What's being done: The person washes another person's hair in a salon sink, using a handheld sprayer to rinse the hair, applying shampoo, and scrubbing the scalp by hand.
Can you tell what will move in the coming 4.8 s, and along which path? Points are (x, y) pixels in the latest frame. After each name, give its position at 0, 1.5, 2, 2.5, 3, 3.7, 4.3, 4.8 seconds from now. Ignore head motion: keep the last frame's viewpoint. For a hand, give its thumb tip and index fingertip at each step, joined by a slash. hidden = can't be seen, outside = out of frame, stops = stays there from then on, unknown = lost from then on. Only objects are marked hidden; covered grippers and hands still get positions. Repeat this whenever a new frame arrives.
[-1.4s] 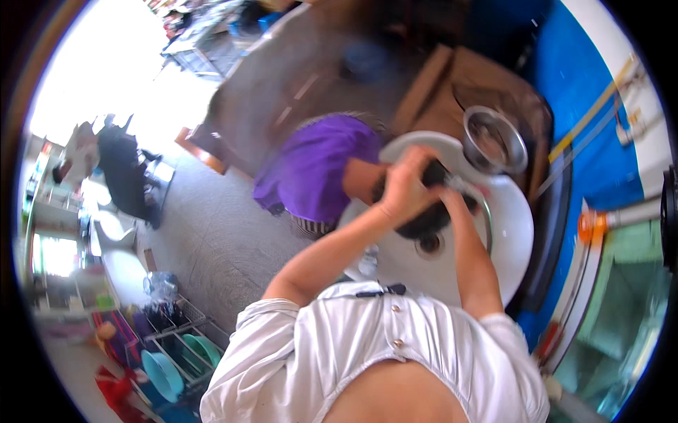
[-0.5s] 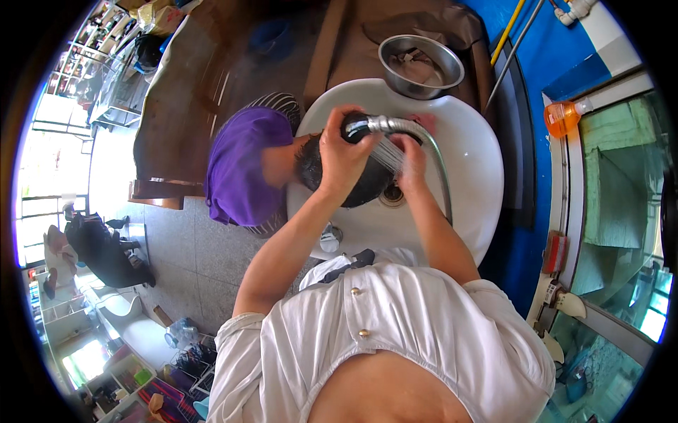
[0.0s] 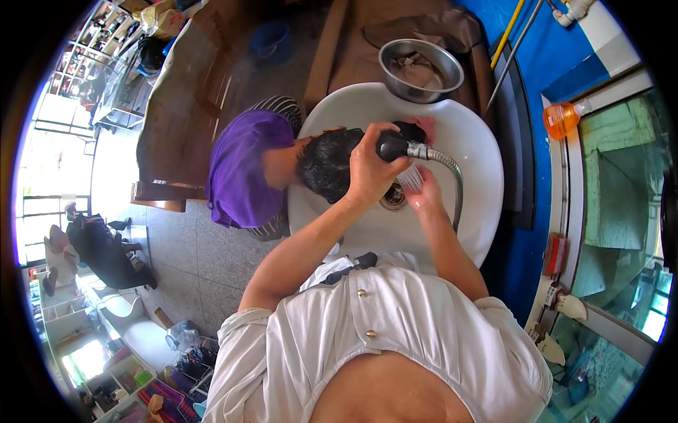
black handheld sprayer with metal hose: (394, 147) (407, 157) (410, 161) (435, 179) (433, 184) (428, 183) (380, 168) (405, 154)
left hand: (406, 158)/(393, 131) (418, 171)/(406, 142) (421, 180)/(410, 149) (427, 175)/(434, 180) (425, 187)/(427, 197) (429, 205)/(430, 211) (393, 155)/(400, 163) (398, 170)/(405, 180)
right hand: (419, 168)/(414, 168) (431, 182)/(421, 179) (439, 187)/(428, 184) (477, 184)/(466, 170) (478, 179)/(462, 165) (469, 175)/(453, 165) (437, 140)/(415, 133) (448, 138)/(431, 134)

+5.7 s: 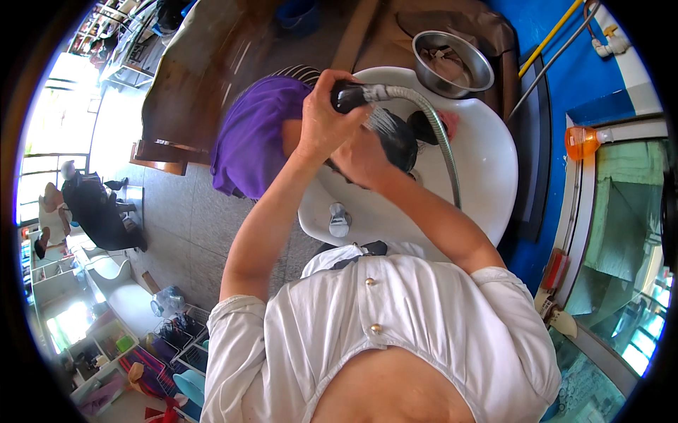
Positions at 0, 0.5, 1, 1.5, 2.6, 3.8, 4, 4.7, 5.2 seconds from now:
black handheld sprayer with metal hose: (350, 96) (318, 104) (318, 108) (324, 113) (362, 118) (386, 128) (386, 130) (381, 115) (382, 100)
left hand: (367, 107)/(353, 83) (332, 100)/(326, 103) (332, 105)/(328, 111) (338, 113)/(332, 114) (378, 119)/(364, 116) (396, 144)/(394, 125) (393, 146)/(393, 127) (393, 126)/(391, 115) (399, 110)/(390, 107)
right hand: (333, 147)/(336, 136) (334, 147)/(331, 135) (336, 143)/(337, 129) (360, 166)/(352, 153) (379, 125)/(375, 121) (394, 150)/(399, 147) (387, 146)/(401, 142) (411, 150)/(414, 141) (407, 126)/(411, 125)

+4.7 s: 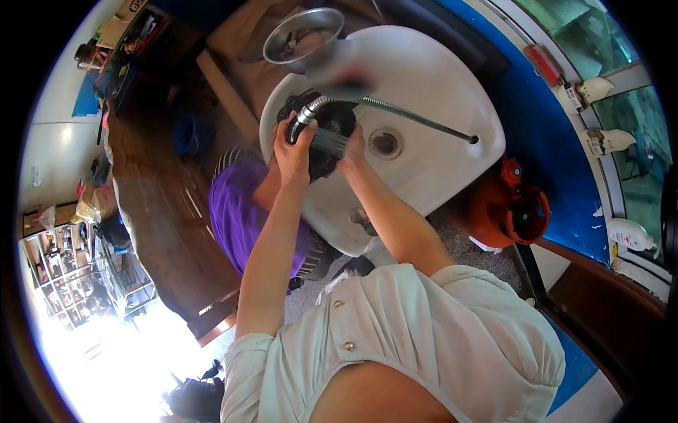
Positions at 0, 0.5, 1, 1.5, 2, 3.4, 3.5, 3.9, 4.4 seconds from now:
black handheld sprayer with metal hose: (297, 127) (284, 119) (262, 126) (278, 149) (268, 162) (286, 154) (285, 153) (324, 154) (346, 150)
left hand: (311, 123)/(303, 118) (299, 109)/(294, 115) (266, 115)/(265, 115) (284, 135)/(279, 138) (277, 145)/(272, 149) (293, 138)/(287, 143) (292, 138)/(287, 143) (338, 149)/(319, 141) (359, 158)/(336, 141)
right hand: (349, 121)/(345, 114) (323, 111)/(325, 107) (297, 152)/(288, 143) (334, 121)/(325, 126) (302, 166)/(294, 162) (331, 147)/(317, 133) (319, 152)/(301, 142) (338, 112)/(324, 124) (363, 137)/(347, 140)

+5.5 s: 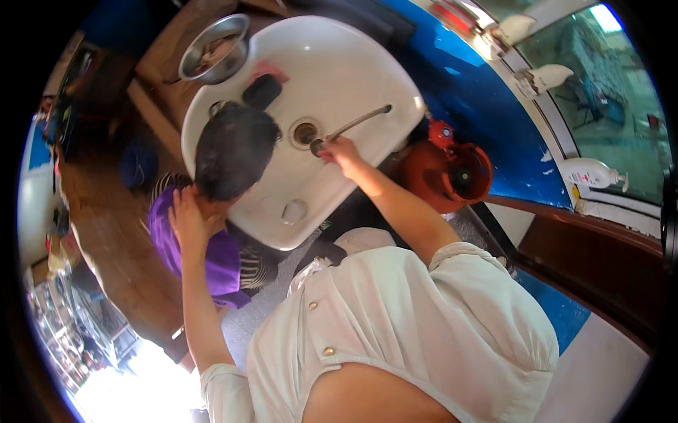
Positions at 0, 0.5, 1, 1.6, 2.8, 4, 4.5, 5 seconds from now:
black handheld sprayer with metal hose: (320, 147) (341, 123) stops
left hand: (215, 216)/(191, 186) (217, 206)/(192, 180) (230, 202)/(193, 183) (235, 198)/(198, 181) (245, 184)/(203, 171) (245, 182)/(196, 162) (237, 184)/(189, 166) (231, 187)/(186, 168)
right hand: (324, 143)/(323, 143) (409, 138)/(412, 135) (400, 134)/(404, 132) (397, 138)/(401, 137) (372, 145)/(365, 153) (242, 136)/(234, 126) (233, 140)/(222, 131) (221, 162)/(213, 157)

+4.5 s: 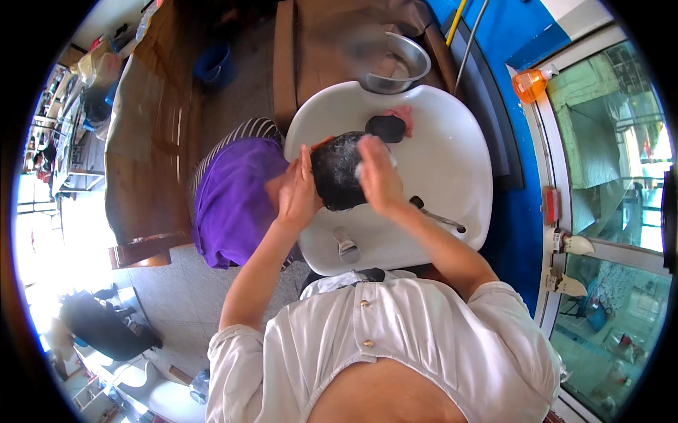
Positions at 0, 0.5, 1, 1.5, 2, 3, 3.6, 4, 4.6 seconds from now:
left hand: (322, 194)/(302, 145) (315, 191)/(299, 145) (310, 195)/(300, 146) (312, 192)/(302, 142) (296, 143)/(300, 139) (325, 178)/(318, 128) (331, 187)/(309, 135) (330, 196)/(311, 138) (335, 206)/(311, 146)
right hand: (357, 163)/(354, 148) (334, 172)/(330, 160) (370, 154)/(358, 156) (329, 187)/(317, 175) (325, 196)/(312, 181) (374, 165)/(365, 147) (386, 152)/(380, 148) (379, 132)/(376, 132) (368, 129)/(362, 131)

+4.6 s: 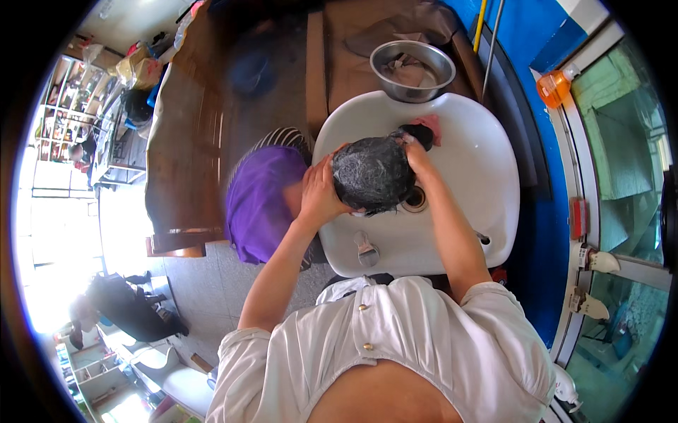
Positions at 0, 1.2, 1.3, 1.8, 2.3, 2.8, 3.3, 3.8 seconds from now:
left hand: (356, 210)/(333, 153) (355, 216)/(331, 158) (359, 214)/(336, 157) (358, 212)/(328, 156) (305, 163)/(307, 147) (298, 159)/(307, 149) (309, 157)/(315, 149) (317, 157)/(319, 145)
right hand: (389, 138)/(385, 139) (361, 152)/(358, 154) (367, 149)/(364, 151) (352, 163)/(349, 154) (342, 171)/(339, 159) (341, 197)/(331, 181) (375, 209)/(364, 207) (374, 208)/(366, 204)

